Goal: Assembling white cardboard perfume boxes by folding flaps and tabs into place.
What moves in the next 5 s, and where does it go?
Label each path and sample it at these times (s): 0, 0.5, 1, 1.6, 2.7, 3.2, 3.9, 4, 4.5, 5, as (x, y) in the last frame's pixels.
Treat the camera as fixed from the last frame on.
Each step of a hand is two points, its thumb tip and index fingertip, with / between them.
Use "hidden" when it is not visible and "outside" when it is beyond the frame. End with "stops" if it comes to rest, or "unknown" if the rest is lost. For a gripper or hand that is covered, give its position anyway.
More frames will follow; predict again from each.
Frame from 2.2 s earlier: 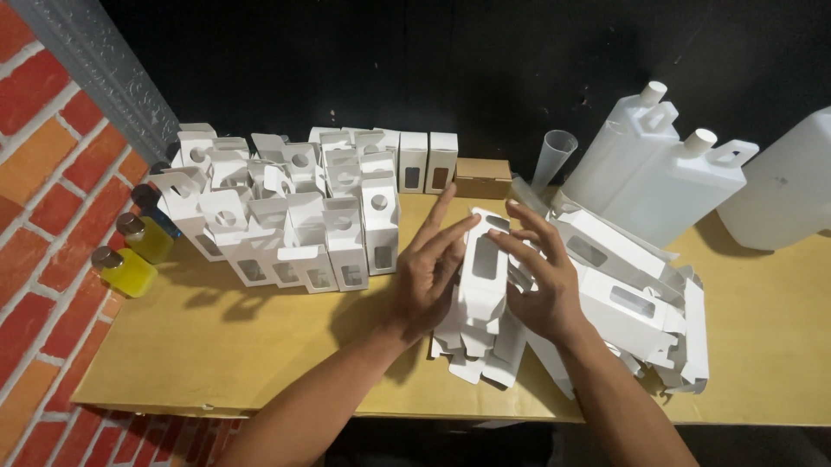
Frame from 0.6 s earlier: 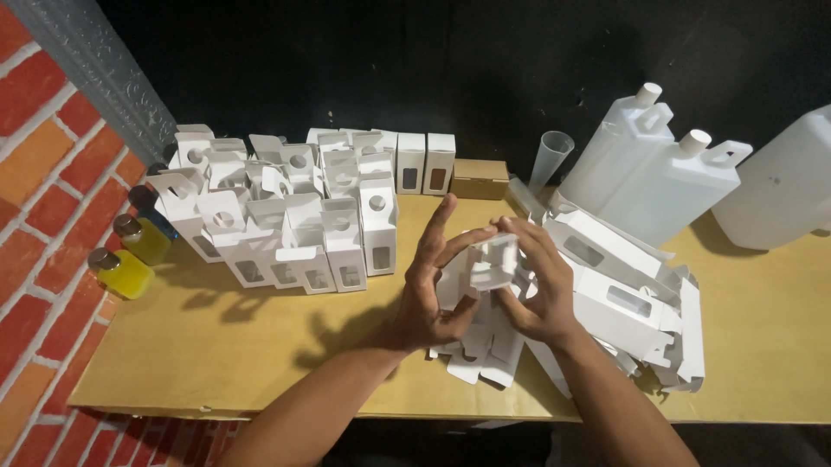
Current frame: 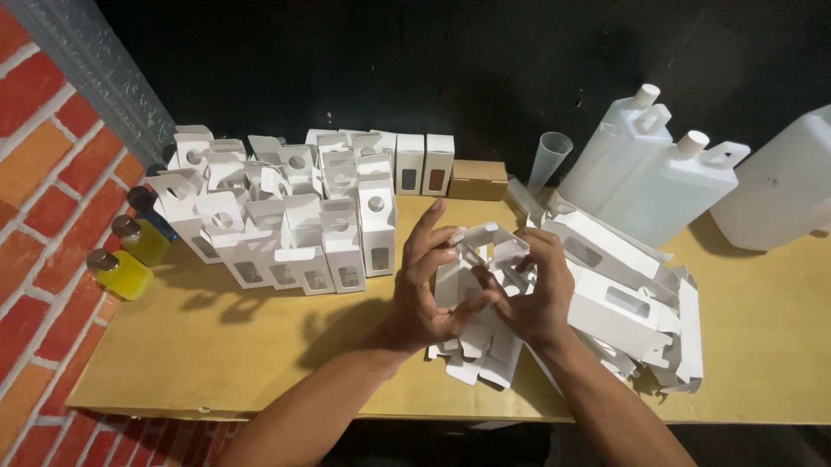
white cardboard window box: (488, 257) (485, 259) (493, 260) (491, 262) (510, 280) (508, 284) (495, 289) (494, 287) (496, 285) (499, 279)
left hand: (495, 296)/(455, 254) (494, 282)/(465, 252) (497, 289)/(479, 260) (499, 287)/(508, 274) (501, 309)/(492, 294) (495, 305)/(494, 295) (491, 298)/(487, 293) (490, 299)/(484, 293) (485, 293)/(482, 306) (488, 303)/(479, 313)
right hand: (480, 276)/(514, 241) (479, 272)/(513, 241) (477, 281)/(511, 259) (472, 289)/(511, 260) (474, 295)/(538, 286) (482, 299)/(517, 296) (495, 296)/(505, 301) (496, 298)/(504, 305) (487, 302)/(519, 295) (501, 331)/(529, 321)

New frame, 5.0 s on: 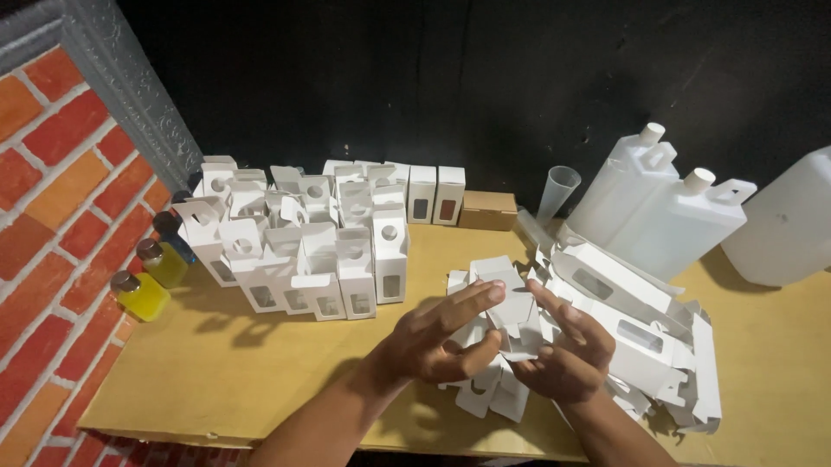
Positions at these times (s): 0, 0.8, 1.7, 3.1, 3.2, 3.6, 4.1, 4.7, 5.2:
white cardboard window box: (509, 306) (504, 292) (500, 291) (499, 280) (498, 280) (500, 279) (502, 282) (505, 286) (508, 293)
left hand: (499, 330)/(490, 339) (508, 320)/(515, 326) (504, 317)/(512, 322) (494, 305)/(504, 310) (499, 307)/(508, 312) stops
right hand: (512, 359)/(540, 349) (519, 323)/(529, 296) (521, 310)/(534, 301) (504, 319)/(523, 302) (504, 315)/(524, 302) (505, 312)/(524, 308) (518, 314)/(523, 317) (524, 303)/(518, 317) (519, 319)/(549, 317)

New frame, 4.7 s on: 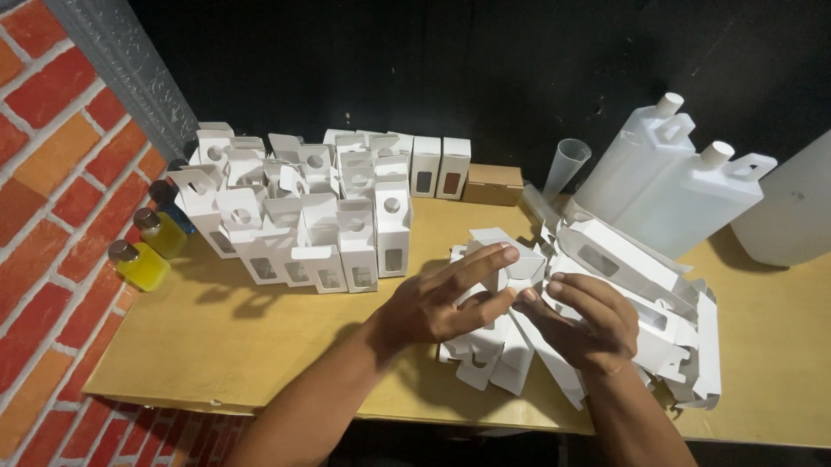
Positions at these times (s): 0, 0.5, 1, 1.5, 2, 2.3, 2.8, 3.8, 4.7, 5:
white cardboard window box: (512, 265) (515, 272) (506, 277) (501, 278) (498, 285) (495, 290) (505, 288) (487, 269) (500, 248) (510, 240)
left hand: (504, 292)/(516, 298) (501, 289)/(516, 297) (496, 292)/(509, 291) (488, 274)/(499, 240) (476, 248)/(479, 223) (475, 239)/(478, 229) (476, 238)/(482, 233) (505, 299)/(488, 238) (481, 253)/(498, 226) (480, 259)/(482, 221)
right hand: (530, 281)/(524, 296) (525, 298)/(556, 296) (504, 295)/(539, 229) (509, 316)/(532, 222) (540, 295)/(523, 236) (502, 313)/(495, 251) (505, 313)/(509, 253) (510, 294)/(530, 265) (527, 275)/(503, 242) (525, 272)/(521, 231)

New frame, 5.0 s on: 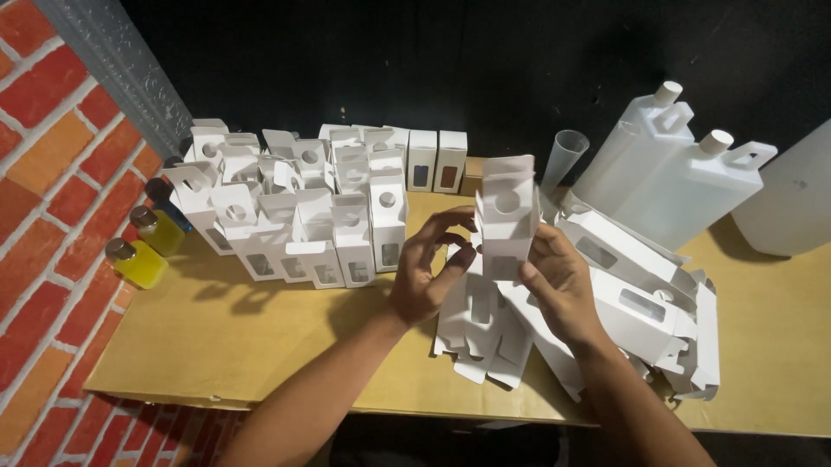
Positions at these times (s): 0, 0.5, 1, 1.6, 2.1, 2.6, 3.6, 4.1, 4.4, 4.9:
white cardboard window box: (505, 233) (524, 232) (528, 238) (519, 259) (506, 247) (513, 243) (508, 245) (503, 248) (516, 258) (521, 258)
left hand: (474, 252)/(476, 214) (498, 266)/(490, 215) (494, 256)/(491, 216) (490, 262)/(501, 236) (483, 253)/(489, 225) (489, 258)/(492, 221) (479, 257)/(484, 223) (480, 263)/(490, 225) (491, 271)/(505, 242) (486, 263)/(499, 234)
right hand: (520, 266)/(517, 224) (526, 265)/(526, 223) (525, 266)/(521, 238) (500, 290)/(523, 214) (523, 309)/(562, 307) (533, 312)/(542, 332) (570, 382)/(559, 300) (556, 370)/(546, 280) (504, 385)/(488, 296) (543, 399)/(527, 298)

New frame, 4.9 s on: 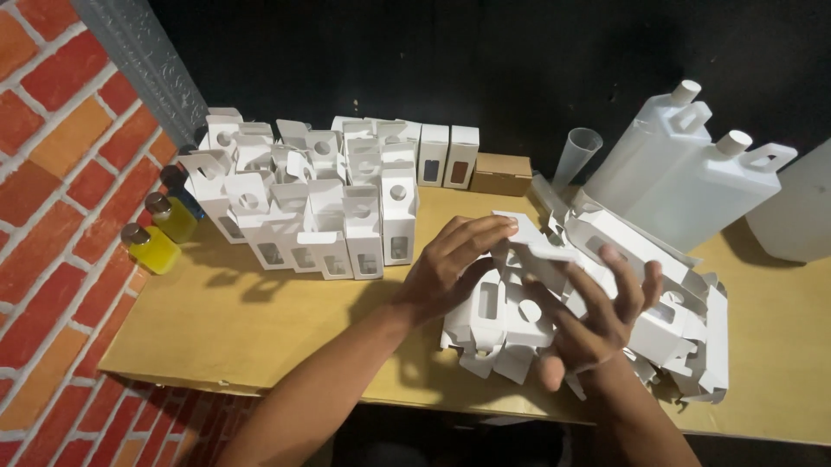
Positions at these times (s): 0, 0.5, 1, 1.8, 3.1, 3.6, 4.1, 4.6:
white cardboard window box: (532, 253) (539, 254) (528, 247) (519, 230) (550, 229) (536, 226) (498, 223) (442, 214)
left hand: (496, 257)/(511, 228) (497, 254)/(510, 232) (506, 263)/(501, 211) (501, 263)/(491, 191) (511, 274)/(521, 239) (510, 264)/(515, 220) (522, 346)/(504, 306) (508, 391)/(492, 326)
right hand: (551, 392)/(536, 293) (550, 377)/(527, 280) (542, 293)/(579, 218) (511, 291)/(552, 217) (525, 279)/(567, 228) (536, 267)/(546, 226) (491, 261)/(504, 230) (444, 242)/(456, 210)

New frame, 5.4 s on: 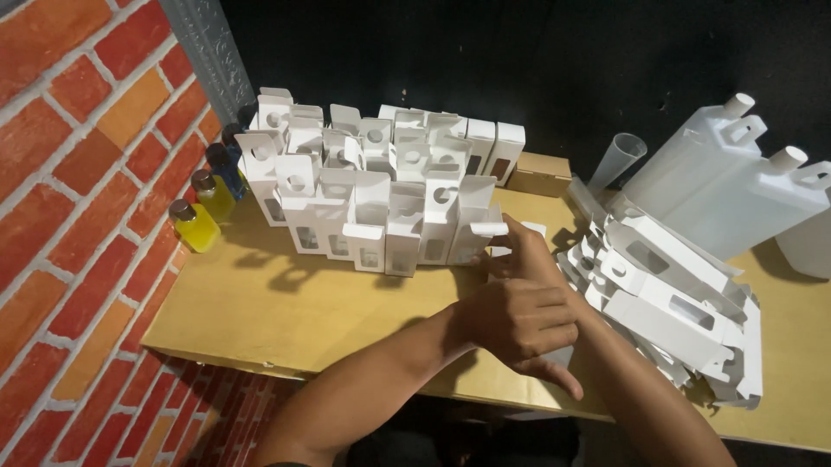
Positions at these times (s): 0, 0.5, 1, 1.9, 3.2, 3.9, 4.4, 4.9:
white cardboard window box: (474, 231) (448, 226) (450, 220) (486, 223) stops
white cardboard window box: (530, 239) (530, 239) (530, 239) (553, 273) (591, 261) (636, 266) (637, 256) (639, 252)
left hand: (580, 398)/(556, 335) (581, 400)/(552, 338) (583, 392)/(555, 336) (573, 294)/(542, 218) (585, 292)/(594, 240) (592, 295)/(620, 264) (592, 292)/(600, 295) (595, 293)/(594, 295)
right hand: (476, 261)/(473, 233) (453, 251)/(441, 233) (449, 250)/(461, 238) (624, 242)/(627, 221) (578, 285)/(568, 259) (608, 282)/(619, 231) (624, 277)/(638, 228) (623, 279)/(637, 230)

